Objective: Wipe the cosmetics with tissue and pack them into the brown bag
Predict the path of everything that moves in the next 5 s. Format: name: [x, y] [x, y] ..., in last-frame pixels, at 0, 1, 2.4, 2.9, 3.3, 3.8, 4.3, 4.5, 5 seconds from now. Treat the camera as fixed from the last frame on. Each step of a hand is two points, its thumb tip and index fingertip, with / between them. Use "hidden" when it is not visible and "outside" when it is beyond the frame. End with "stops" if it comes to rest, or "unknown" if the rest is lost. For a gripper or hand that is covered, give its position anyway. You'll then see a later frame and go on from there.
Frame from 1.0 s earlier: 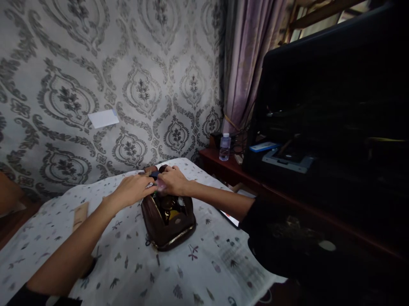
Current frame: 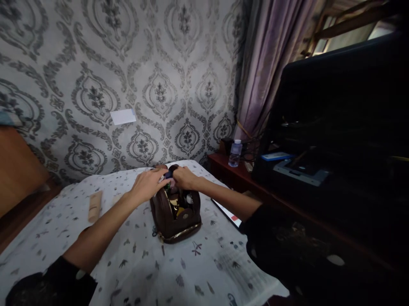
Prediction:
red jar with gold lid: hidden hidden [129, 261] [123, 262] [127, 258] [130, 254] [132, 247] stops
left hand: [167, 178]/[168, 172] [103, 239]/[104, 230] [128, 243]/[130, 246] [118, 236]/[121, 242] [133, 260]/[126, 240] [130, 262]/[126, 236] [127, 256]/[123, 241] [127, 255]/[125, 242] [114, 274]/[123, 240]
right hand: [176, 181]/[175, 180] [122, 256]/[118, 260] [120, 283]/[122, 230] [117, 293]/[117, 235] [124, 287]/[119, 237] [127, 280]/[123, 232] [129, 267]/[127, 230] [128, 265]/[124, 236] [128, 266]/[125, 242]

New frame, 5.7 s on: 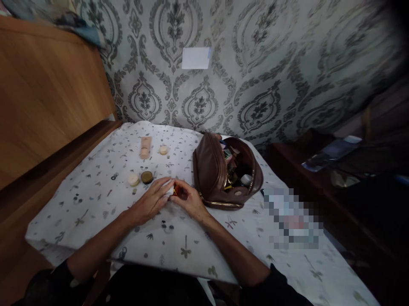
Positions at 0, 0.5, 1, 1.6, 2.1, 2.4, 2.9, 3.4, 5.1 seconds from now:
red jar with gold lid: [178, 190] [172, 194] [173, 195] [171, 198] [175, 193] [176, 193] [179, 193] [178, 196] [165, 196]
white tissue: [169, 190] [163, 190] [162, 192] [161, 193] [164, 190] [166, 192] [167, 194] [168, 193] [163, 190]
left hand: [167, 197]/[175, 181] [166, 191]/[168, 187] [168, 193]/[168, 191] [168, 193]/[168, 192] [166, 190]/[171, 184] [168, 194]/[171, 191] [169, 197]/[172, 196] [168, 195]/[174, 191] [169, 191]/[169, 189]
right hand: [169, 196]/[170, 180] [167, 203]/[168, 186] [166, 200]/[172, 183] [166, 201]/[169, 189] [167, 199]/[169, 183] [168, 202]/[169, 184] [168, 200]/[171, 183] [167, 202]/[171, 189] [168, 183]/[164, 185]

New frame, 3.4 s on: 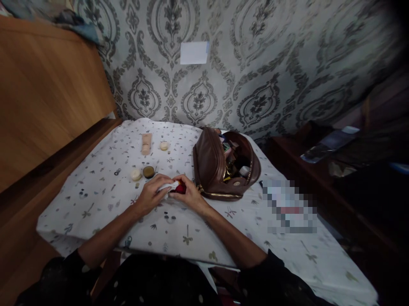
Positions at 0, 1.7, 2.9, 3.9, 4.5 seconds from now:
red jar with gold lid: [180, 188] [167, 189] [169, 187] [167, 183] [164, 181]
white tissue: [170, 185] [165, 182] [163, 183] [159, 180] [158, 176]
left hand: [170, 187]/[175, 184] [171, 184]/[171, 182] [167, 183]/[170, 177] [163, 180]/[168, 175] [166, 183]/[166, 172]
right hand: [169, 194]/[172, 182] [170, 177]/[165, 178] [176, 179]/[168, 178] [180, 177]/[169, 178] [179, 177]/[168, 178]

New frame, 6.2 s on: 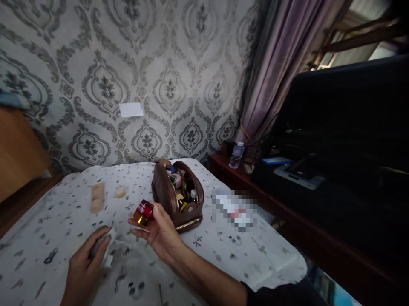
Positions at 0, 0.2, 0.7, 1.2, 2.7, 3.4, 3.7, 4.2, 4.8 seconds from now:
red jar with gold lid: [144, 212] [174, 187] [184, 182] [180, 181] [180, 187] stops
dark jar with olive-gold lid: [101, 232] [101, 232] [101, 232] [101, 232] [101, 232] [101, 232] [112, 233] [131, 234] [133, 236]
white tissue: [107, 247] [116, 248] [123, 247] [122, 251] [114, 244] [94, 223] [108, 231] [125, 232] [125, 236]
left hand: [109, 238]/[110, 230] [115, 242]/[116, 233] [119, 247]/[122, 236] [123, 249]/[126, 239] [121, 240]/[123, 235] [86, 223]/[90, 216] [110, 234]/[113, 224] [128, 235]/[131, 221] [128, 238]/[132, 225]
right hand: [156, 205]/[148, 207] [183, 187]/[175, 178] [182, 197]/[184, 178] [181, 193]/[181, 177] [167, 211]/[170, 219] [130, 225]/[128, 235] [133, 230]/[128, 240] [138, 229]/[132, 235] [136, 228]/[132, 234]

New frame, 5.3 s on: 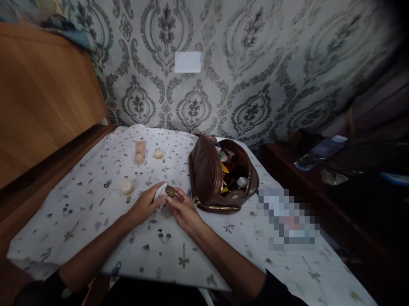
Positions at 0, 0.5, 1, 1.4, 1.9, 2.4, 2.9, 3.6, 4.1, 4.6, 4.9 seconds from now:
dark jar with olive-gold lid: [170, 191] [169, 195] [168, 194] [168, 199] [159, 205] [169, 196] [166, 194] [165, 200] [165, 196] [163, 204] [167, 200]
white tissue: [160, 192] [161, 196] [159, 196] [160, 199] [153, 203] [160, 200] [158, 197] [158, 203] [159, 200] [156, 206] [160, 203]
left hand: [165, 196]/[167, 183] [169, 204]/[169, 183] [164, 198]/[168, 184] [168, 204]/[169, 188] [159, 191]/[157, 203] [168, 205]/[170, 188] [168, 204]/[164, 183] [160, 192]/[165, 184] [169, 206]/[166, 185] [161, 196]/[168, 191] [170, 211]/[169, 187]
right hand: [167, 198]/[171, 190] [170, 194]/[169, 185] [170, 193]/[164, 195] [169, 194]/[163, 198] [162, 203]/[162, 195] [174, 193]/[168, 196] [168, 199]/[168, 188] [161, 209]/[162, 194] [169, 196]/[168, 200] [166, 200]/[165, 198] [170, 194]/[167, 198]

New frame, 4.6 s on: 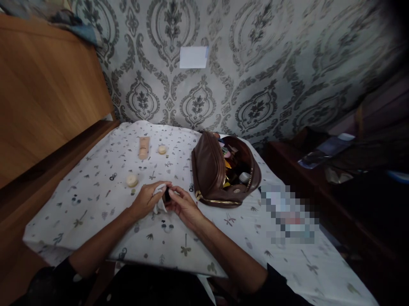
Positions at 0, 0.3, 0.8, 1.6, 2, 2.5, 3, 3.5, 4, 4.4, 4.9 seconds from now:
dark jar with olive-gold lid: [167, 196] [170, 192] [166, 199] [242, 169] [235, 173] [233, 175] [233, 175] hidden hidden hidden hidden
small cream jar: [162, 149] [162, 149] [162, 149] [162, 149] [162, 149] [162, 149] [162, 149] [162, 149] [168, 161] [174, 173] [168, 188]
white tissue: [160, 197] [164, 195] [156, 197] [163, 194] [163, 195] [163, 194] [162, 195] [154, 180] [162, 174] [168, 170] [161, 199]
left hand: [165, 188]/[172, 184] [173, 203]/[173, 180] [162, 189]/[164, 191] [169, 192]/[168, 189] [170, 193]/[170, 191] [170, 193]/[170, 191] [170, 194]/[169, 191] [158, 179]/[160, 183] [165, 152]/[167, 145] [173, 173]/[173, 168] [161, 205]/[165, 188]
right hand: [170, 191]/[169, 191] [174, 186]/[171, 190] [167, 201]/[165, 201] [243, 178]/[235, 165] [236, 181]/[232, 170] [240, 181]/[239, 172] [233, 185]/[238, 179] [239, 169]/[232, 171] [172, 200]/[167, 203] [178, 180]/[175, 179] [173, 186]/[172, 186]

